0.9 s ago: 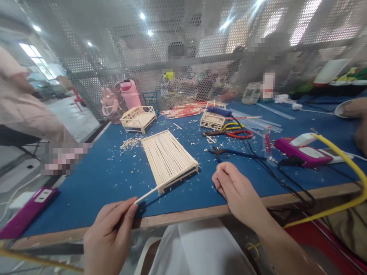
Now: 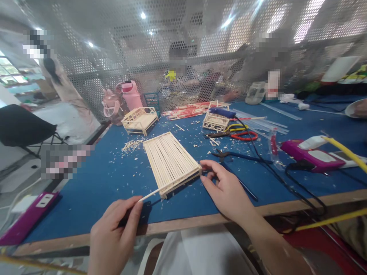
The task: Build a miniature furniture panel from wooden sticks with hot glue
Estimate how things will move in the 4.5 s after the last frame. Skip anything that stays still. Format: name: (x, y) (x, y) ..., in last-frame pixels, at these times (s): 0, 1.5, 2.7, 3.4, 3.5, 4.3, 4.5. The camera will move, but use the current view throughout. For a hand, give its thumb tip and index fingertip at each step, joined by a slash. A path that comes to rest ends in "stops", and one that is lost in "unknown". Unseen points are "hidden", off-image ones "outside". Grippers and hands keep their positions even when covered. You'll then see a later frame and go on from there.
thin wooden stick: (169, 184) (191, 198) (195, 178) (189, 178) (191, 182) (186, 182) (184, 180)
left hand: (140, 205)/(141, 202) (149, 216)/(156, 213) (157, 201)/(156, 197) (160, 194)/(164, 194) (160, 194)/(164, 194) (158, 195)/(162, 196) (158, 195)/(162, 195)
right hand: (203, 175)/(198, 164) (217, 186)/(215, 189) (222, 165)/(220, 169) (214, 163)/(210, 166) (211, 163)/(207, 168) (209, 170)/(209, 176) (206, 166)/(205, 171)

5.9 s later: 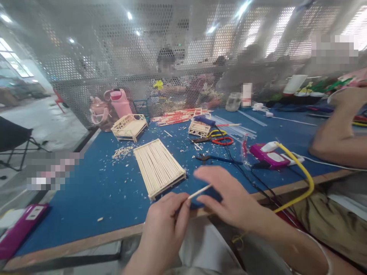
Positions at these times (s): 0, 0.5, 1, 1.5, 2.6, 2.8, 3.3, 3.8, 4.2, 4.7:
thin wooden stick: (192, 196) (178, 198) (177, 195) (199, 200) (172, 167) (183, 172) (186, 176) (180, 189) (165, 183) (177, 197)
blue-handled cutting pliers: (209, 160) (209, 160) (253, 127) (222, 160) (205, 182) (198, 184) (201, 189) (205, 173) (193, 154) (195, 156)
left hand: (185, 201)/(192, 204) (172, 203)/(179, 210) (175, 200)/(180, 212) (197, 202)/(204, 215) (171, 176)/(177, 180) (178, 180)/(186, 189) (181, 183)/(189, 190) (177, 192)/(172, 219) (154, 193)/(162, 193) (168, 203)/(168, 198)
right hand: (200, 190)/(195, 172) (212, 178)/(216, 160) (255, 144)/(232, 133) (219, 181)/(199, 163) (215, 202)/(192, 172) (212, 206)/(190, 177) (207, 208)/(189, 191) (213, 183)/(205, 165) (194, 159)/(197, 144) (190, 189)/(185, 190)

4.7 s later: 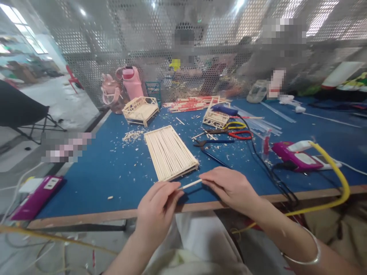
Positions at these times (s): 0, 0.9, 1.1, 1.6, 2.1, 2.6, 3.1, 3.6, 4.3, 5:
thin wooden stick: (189, 185) (181, 170) (181, 169) (181, 169) (179, 169) (179, 168) (181, 168) (182, 169) (177, 169) (180, 171)
left hand: (179, 190)/(179, 185) (161, 180)/(163, 179) (162, 179)/(163, 179) (160, 181)/(162, 179) (157, 179)/(159, 180) (159, 178)/(161, 179) (159, 178)/(161, 180) (162, 175)/(163, 179) (158, 177)/(162, 181) (160, 178)/(164, 183)
right hand: (204, 179)/(197, 179) (207, 165)/(200, 150) (202, 163)/(193, 160) (201, 162)/(195, 157) (198, 159)/(193, 159) (199, 158)/(192, 159) (200, 159)/(193, 158) (206, 164)/(199, 157) (204, 163)/(201, 167) (206, 168)/(204, 152)

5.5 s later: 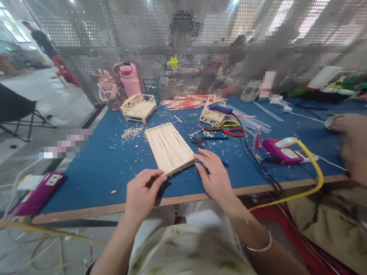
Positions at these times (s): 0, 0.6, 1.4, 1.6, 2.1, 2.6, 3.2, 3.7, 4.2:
right hand: (198, 163)/(192, 156) (198, 166)/(191, 158) (198, 155)/(193, 157) (198, 155)/(193, 157) (199, 157)/(197, 151) (197, 154)/(192, 155) (196, 157)/(194, 159) (197, 156)/(193, 157) (187, 165)/(180, 163)

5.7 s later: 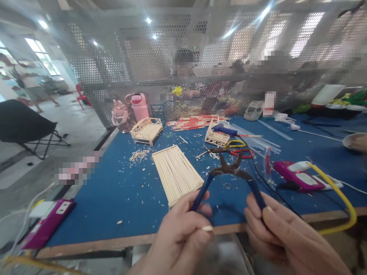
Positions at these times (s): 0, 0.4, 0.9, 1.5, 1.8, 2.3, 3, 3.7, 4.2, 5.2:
thin wooden stick: (204, 229) (208, 242) (188, 211) (200, 221) (203, 223) (206, 228) (157, 246) (191, 213) (190, 205) (190, 191)
blue-handled cutting pliers: (229, 173) (246, 216) (222, 217) (217, 226) (219, 228) (220, 229) (298, 207) (221, 170) stops
left hand: (201, 225)/(205, 240) (215, 240)/(213, 267) (192, 214)/(202, 216) (203, 224)/(217, 235) (204, 227)/(219, 240) (204, 229)/(207, 259) (164, 241)/outside (183, 219)/(189, 208) (177, 212)/(179, 208) (172, 203)/(173, 201)
right hand: (261, 208)/(257, 219) (224, 237)/(199, 207) (224, 228)/(201, 205) (220, 233)/(201, 209) (225, 236)/(202, 208) (223, 240)/(215, 236) (266, 205)/(264, 219) (208, 210)/(198, 211) (209, 196)/(206, 201) (207, 181)/(205, 184)

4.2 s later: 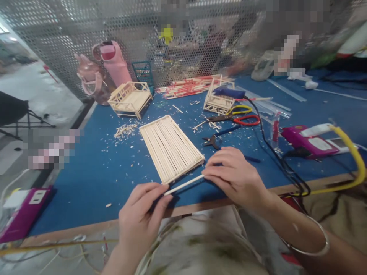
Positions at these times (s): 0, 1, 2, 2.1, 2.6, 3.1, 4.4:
thin wooden stick: (185, 185) (184, 168) stops
left hand: (169, 194)/(171, 189) (163, 183)/(164, 180) (165, 185)/(167, 184) (166, 184)/(167, 183) (166, 183)/(167, 181) (164, 181)/(166, 180) (166, 179)/(168, 178)
right hand: (207, 173)/(203, 178) (205, 155)/(202, 159) (205, 157)/(203, 161) (205, 157)/(202, 160) (205, 156)/(201, 160) (205, 154)/(201, 158) (205, 157)/(197, 157)

